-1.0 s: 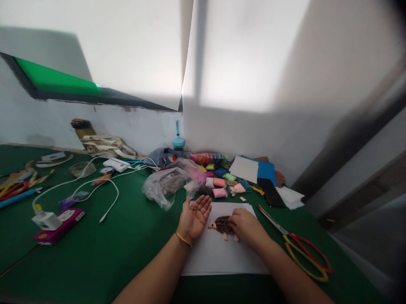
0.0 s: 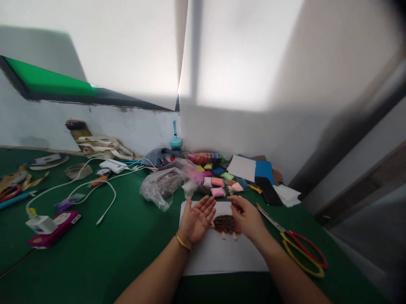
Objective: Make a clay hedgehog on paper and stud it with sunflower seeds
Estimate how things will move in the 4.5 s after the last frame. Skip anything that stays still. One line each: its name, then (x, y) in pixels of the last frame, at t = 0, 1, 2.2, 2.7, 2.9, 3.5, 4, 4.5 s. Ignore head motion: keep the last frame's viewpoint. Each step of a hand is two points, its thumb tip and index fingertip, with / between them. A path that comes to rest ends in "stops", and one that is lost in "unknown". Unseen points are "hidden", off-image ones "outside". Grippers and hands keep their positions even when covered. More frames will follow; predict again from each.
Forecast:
sunflower seed: (230, 203) (240, 219) (238, 220) (236, 219) stops
left hand: (192, 198)/(207, 197) (188, 200)/(198, 199) stops
right hand: (234, 206)/(228, 199) (243, 219)/(240, 220) (241, 220)/(240, 222) (240, 220)/(239, 222) (239, 220)/(238, 223) (238, 218)/(236, 221) stops

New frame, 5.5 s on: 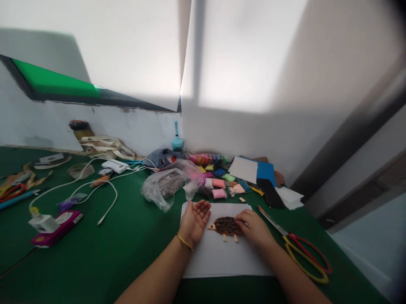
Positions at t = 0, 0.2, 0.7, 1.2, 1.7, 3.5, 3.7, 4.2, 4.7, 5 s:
handful of sunflower seeds: hidden hidden hidden hidden hidden hidden (166, 176) (210, 215) (217, 221) (198, 207)
sunflower seed: hidden hidden hidden hidden hidden hidden hidden hidden (228, 212) (242, 217)
left hand: (192, 201)/(202, 202) (193, 201)/(202, 202) (193, 201)/(202, 202) (193, 201)/(202, 202) (193, 201)/(202, 203) (172, 164)/(170, 164) (166, 170)/(171, 171) (216, 207)/(215, 210) (223, 210)/(223, 213) (202, 200)/(201, 202)
right hand: (238, 220)/(234, 222) (238, 220)/(234, 223) (240, 221)/(237, 224) (239, 221)/(235, 223) (235, 232)/(234, 233) (243, 217)/(243, 222) (243, 217)/(241, 221) (234, 217)/(229, 217) (232, 211)/(233, 214) (246, 217)/(244, 215)

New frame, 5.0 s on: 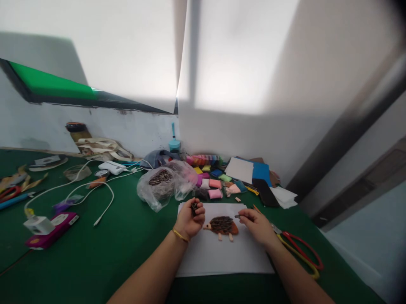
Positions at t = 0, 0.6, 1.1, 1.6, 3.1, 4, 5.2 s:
handful of sunflower seeds: (194, 207) (192, 211) (193, 212) (193, 211) (207, 221) (194, 214) (195, 215)
sunflower seed: (237, 216) (234, 223) (232, 223) (233, 223) hidden hidden hidden
left hand: (197, 200)/(197, 202) (195, 202)/(195, 205) (195, 202)/(195, 204) (195, 202)/(195, 205) (212, 212)/(215, 215) (197, 202)/(201, 200) (198, 203)/(201, 201)
right hand: (240, 217)/(239, 215) (239, 225)/(235, 225) (236, 225)/(231, 226) (237, 225)/(232, 226) (221, 219)/(213, 217) (242, 220)/(239, 220) (238, 222)/(235, 218)

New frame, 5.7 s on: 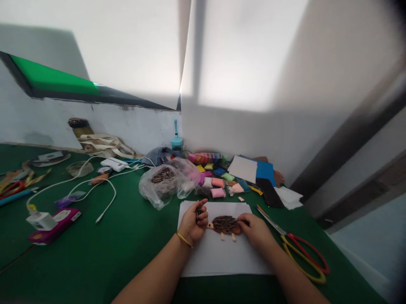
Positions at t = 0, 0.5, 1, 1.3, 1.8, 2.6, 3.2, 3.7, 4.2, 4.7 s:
sunflower seed: hidden hidden (237, 205) (239, 221) (237, 225) (241, 225) (238, 227) hidden hidden hidden
sunflower seed: hidden hidden hidden hidden hidden hidden hidden hidden (236, 209) (239, 229)
left hand: (201, 202)/(205, 200) (208, 206)/(213, 204) (206, 204)/(210, 200) (199, 202)/(202, 197) (199, 202)/(203, 198) (199, 202)/(203, 199) (200, 203)/(204, 200) (204, 203)/(212, 200) (197, 201)/(202, 197) (195, 200)/(199, 196)
right hand: (240, 222)/(236, 223) (226, 215)/(221, 210) (239, 206)/(235, 205) (244, 224)/(241, 220) (241, 229)/(237, 229) (243, 228)/(240, 226) (241, 228)/(238, 231) (218, 223)/(213, 222) (239, 211)/(236, 209) (245, 231)/(240, 230)

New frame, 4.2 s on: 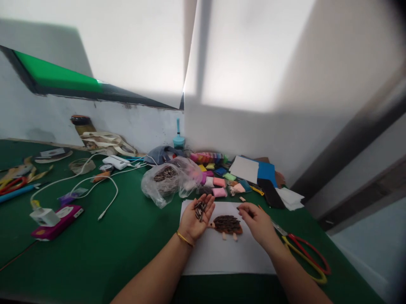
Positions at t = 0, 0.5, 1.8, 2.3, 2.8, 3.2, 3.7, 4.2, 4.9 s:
handful of sunflower seeds: (200, 210) (199, 209) (200, 211) (200, 211) (206, 214) (207, 215) (197, 207) stops
sunflower seed: (238, 209) (241, 229) (240, 227) (240, 225) hidden hidden hidden hidden hidden
left hand: (200, 200)/(205, 196) (197, 199)/(201, 195) (198, 199)/(203, 197) (200, 200)/(203, 197) (205, 201)/(212, 198) (206, 201)/(214, 198) (196, 198)/(201, 194) stops
right hand: (241, 210)/(238, 209) (246, 231)/(241, 230) (243, 230)/(239, 228) (242, 226)/(239, 228) (225, 220)/(219, 219) (221, 209)/(217, 210) (249, 221)/(246, 220) (245, 225)/(240, 224) (244, 225)/(240, 219)

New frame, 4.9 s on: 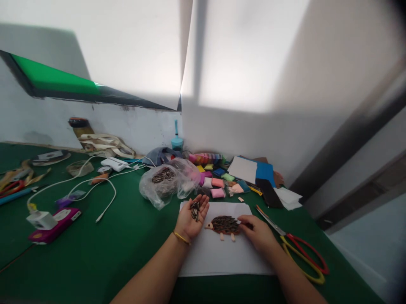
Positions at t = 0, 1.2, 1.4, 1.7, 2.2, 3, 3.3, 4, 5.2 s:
handful of sunflower seeds: (196, 209) (196, 210) (199, 212) (203, 216) (191, 208) hidden hidden hidden (202, 215)
sunflower seed: hidden hidden hidden hidden (235, 205) (241, 227) (240, 226) (241, 226) hidden
left hand: (194, 199)/(199, 196) (194, 200)/(200, 197) (197, 199)/(203, 197) (202, 201)/(211, 198) (190, 199)/(193, 196) (189, 196)/(192, 201) (191, 196)/(193, 201) (191, 195)/(193, 202) (199, 200)/(208, 198)
right hand: (242, 225)/(238, 220) (242, 225)/(241, 222) (238, 220)/(236, 216) (212, 215)/(208, 212) (238, 207)/(234, 205) (246, 229)/(242, 229) (245, 229)/(242, 230) (244, 229)/(241, 225) (218, 221)/(213, 219)

